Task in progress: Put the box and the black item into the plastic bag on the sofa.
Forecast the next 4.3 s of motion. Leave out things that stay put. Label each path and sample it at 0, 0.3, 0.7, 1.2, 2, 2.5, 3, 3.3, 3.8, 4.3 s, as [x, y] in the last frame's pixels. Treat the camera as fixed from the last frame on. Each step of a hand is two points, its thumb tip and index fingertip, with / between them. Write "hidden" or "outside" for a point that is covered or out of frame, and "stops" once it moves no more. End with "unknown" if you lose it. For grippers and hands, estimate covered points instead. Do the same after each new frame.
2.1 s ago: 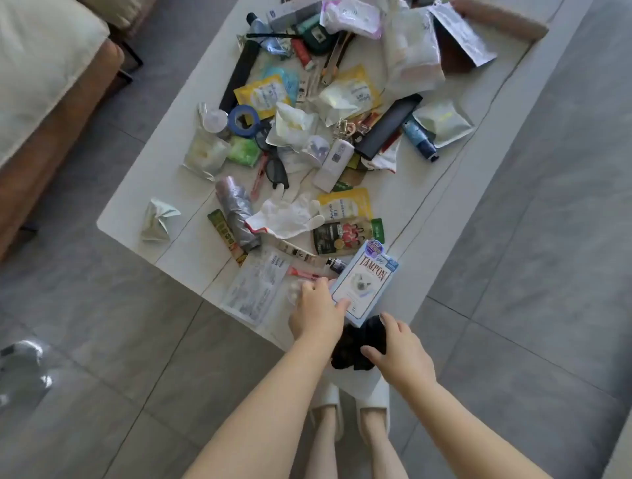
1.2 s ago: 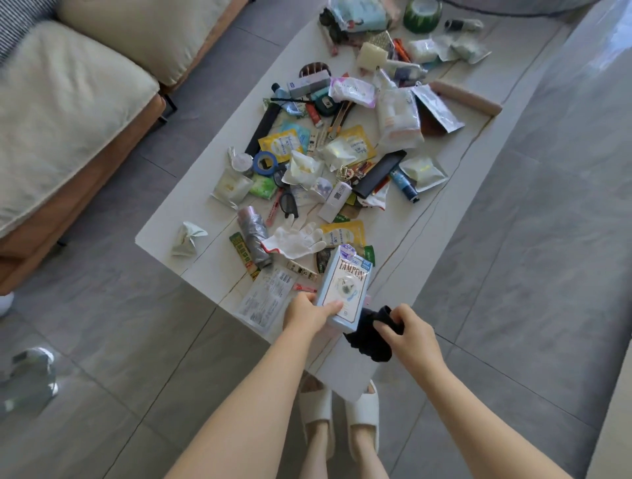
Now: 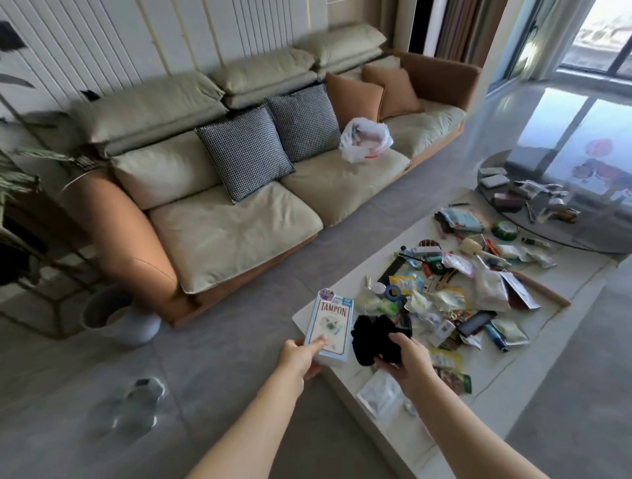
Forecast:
blue tampon box: [330, 325] [288, 294] [269, 249] [252, 205] [266, 182] [301, 159] [322, 145] [339, 137] [355, 132] [356, 127]
black fabric scrunchie: [376, 339] [336, 308] [313, 262] [292, 219] [291, 195] [326, 173] [345, 156] [362, 145] [384, 131] [377, 128]
left hand: [326, 336]/[314, 343] [279, 302]/[269, 308] [261, 255]/[252, 258] [241, 208]/[242, 209] [254, 178]/[252, 180] [289, 154]/[289, 157] [314, 140]/[312, 142] [332, 131]/[331, 133] [351, 126]/[347, 132] [351, 121]/[348, 125]
right hand: [386, 338]/[388, 338] [333, 307]/[338, 304] [308, 247]/[312, 254] [288, 207]/[292, 211] [288, 187]/[290, 187] [325, 160]/[328, 164] [344, 144]/[347, 147] [363, 134]/[365, 136] [387, 122]/[388, 120] [379, 119]/[380, 119]

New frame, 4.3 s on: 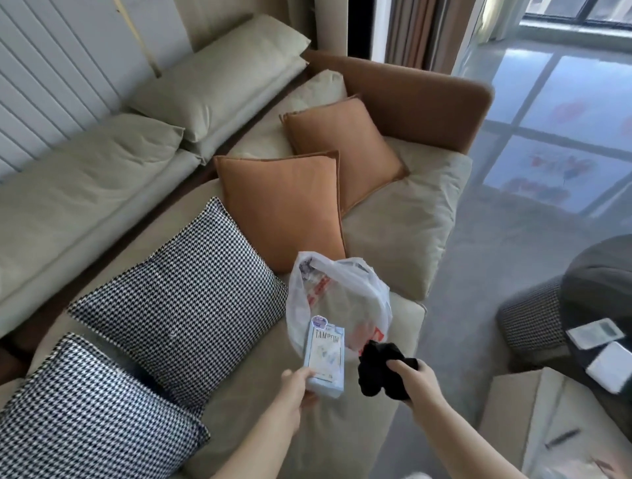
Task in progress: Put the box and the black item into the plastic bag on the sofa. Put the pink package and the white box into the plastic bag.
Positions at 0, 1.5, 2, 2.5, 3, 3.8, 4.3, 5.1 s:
blue tampon box: [325, 357] [324, 303] stops
black fabric scrunchie: [383, 369] [355, 308] stops
white plastic bag: [339, 301] [338, 316] [337, 316] [348, 311] [335, 310] stops
left hand: [313, 374]/[308, 374] [323, 325]/[329, 313] [326, 316]/[318, 337] [339, 328]/[329, 349] [434, 422]/[421, 413] outside outside outside
right hand: [388, 367]/[393, 370] [349, 300]/[342, 295] [375, 281]/[371, 265] [380, 319]/[385, 308] [449, 443]/[456, 434] outside outside outside

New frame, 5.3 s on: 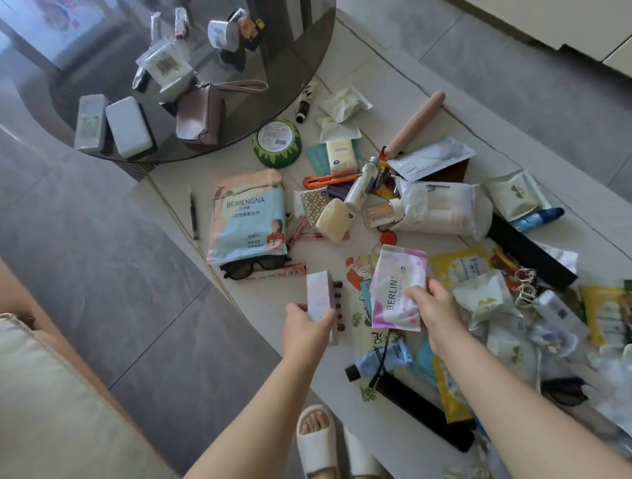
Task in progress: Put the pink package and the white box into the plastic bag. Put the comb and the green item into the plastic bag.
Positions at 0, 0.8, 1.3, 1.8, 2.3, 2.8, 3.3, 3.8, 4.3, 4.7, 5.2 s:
slim white box: [321, 301] [28, 444] outside outside outside stops
pink and white wipes package: [399, 287] [133, 390] outside outside outside stops
small teal stick: [367, 296] [367, 296] [367, 296] [367, 296] [367, 296] [367, 296] [367, 296] [367, 296] [371, 292] [354, 294] [315, 301]
dark green tape measure with strap: [397, 301] [397, 301] [397, 301] [397, 301] [397, 301] [397, 301] [397, 301] [397, 301] [393, 291] [388, 296] [424, 310]
left hand: [330, 307]/[311, 306] [10, 452]/[39, 439] outside outside outside [34, 444]/[49, 423] [304, 404]/[303, 392] [381, 379]/[375, 372] [380, 300]/[361, 295] [364, 302]/[354, 296] [326, 311]/[310, 309]
right hand: [406, 292]/[402, 286] [128, 389]/[111, 384] outside outside outside [33, 440]/[54, 423] [378, 404]/[382, 404] [460, 402]/[456, 384] [390, 293]/[404, 277] [382, 298]/[398, 278] [401, 308]/[412, 306]

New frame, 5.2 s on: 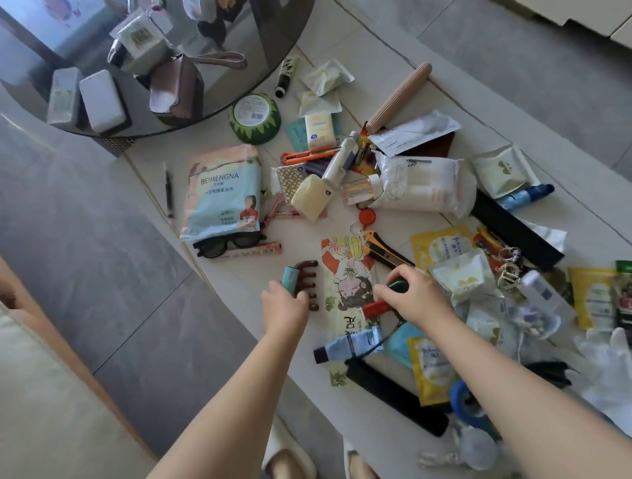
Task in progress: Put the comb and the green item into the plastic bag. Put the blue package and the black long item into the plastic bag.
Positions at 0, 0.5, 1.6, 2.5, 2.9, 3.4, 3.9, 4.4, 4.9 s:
small teal stick: [289, 281] [288, 277] outside outside outside outside stops
brown wide-tooth comb: [305, 284] [305, 284] outside outside outside outside outside hidden hidden
dark green tape measure with strap: [398, 288] [394, 307] outside outside outside hidden hidden hidden hidden
small red stick: [376, 308] [376, 304] outside outside outside hidden hidden hidden hidden
left hand: [298, 290]/[283, 288] [302, 285]/[283, 287] outside outside outside outside outside [258, 371]/[261, 359] [339, 359]/[337, 348]
right hand: [374, 285]/[386, 284] [376, 302]/[378, 292] outside outside outside outside outside/[6, 378] [343, 350]/[342, 338] [416, 342]/[412, 328]

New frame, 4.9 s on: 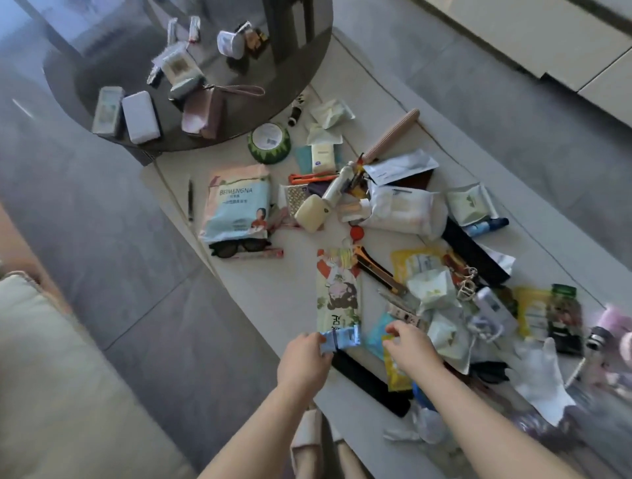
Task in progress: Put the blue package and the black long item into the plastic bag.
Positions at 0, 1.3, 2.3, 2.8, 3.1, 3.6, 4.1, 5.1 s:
light blue tube with black cap: [340, 339] [317, 284] [295, 267] [179, 304] [36, 384] outside outside outside
long illustrated foot-warmer packet: [340, 301] [343, 306] [317, 294] [194, 344] [48, 422] outside outside outside
black and orange utility knife: [379, 272] [370, 265] [353, 259] [250, 275] [105, 318] outside outside outside
left hand: [325, 346]/[324, 338] [333, 296]/[312, 289] [304, 277]/[299, 275] [171, 318]/[161, 315] outside/[4, 408] outside outside outside
right hand: [387, 337]/[385, 327] [381, 278]/[382, 259] [357, 272]/[358, 253] [233, 301]/[241, 275] [59, 362]/[73, 337] outside outside outside

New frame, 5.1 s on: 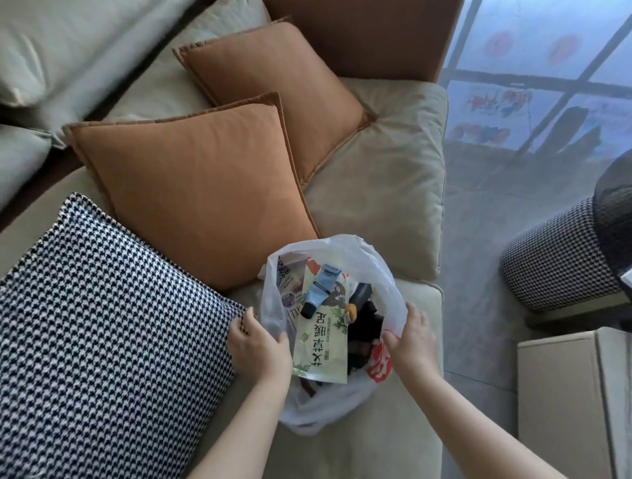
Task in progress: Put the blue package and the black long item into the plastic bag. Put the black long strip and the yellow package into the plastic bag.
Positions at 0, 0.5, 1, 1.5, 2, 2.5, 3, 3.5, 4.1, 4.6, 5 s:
white plastic bag: [331, 331] [334, 322] [324, 326] [299, 304] stops
left hand: [281, 330]/[249, 310] [239, 335]/[237, 322] [298, 383]/[284, 345] outside outside outside outside outside outside outside outside
right hand: [389, 329]/[406, 300] [438, 334]/[426, 317] [479, 413]/[475, 377] outside outside outside outside outside outside outside outside

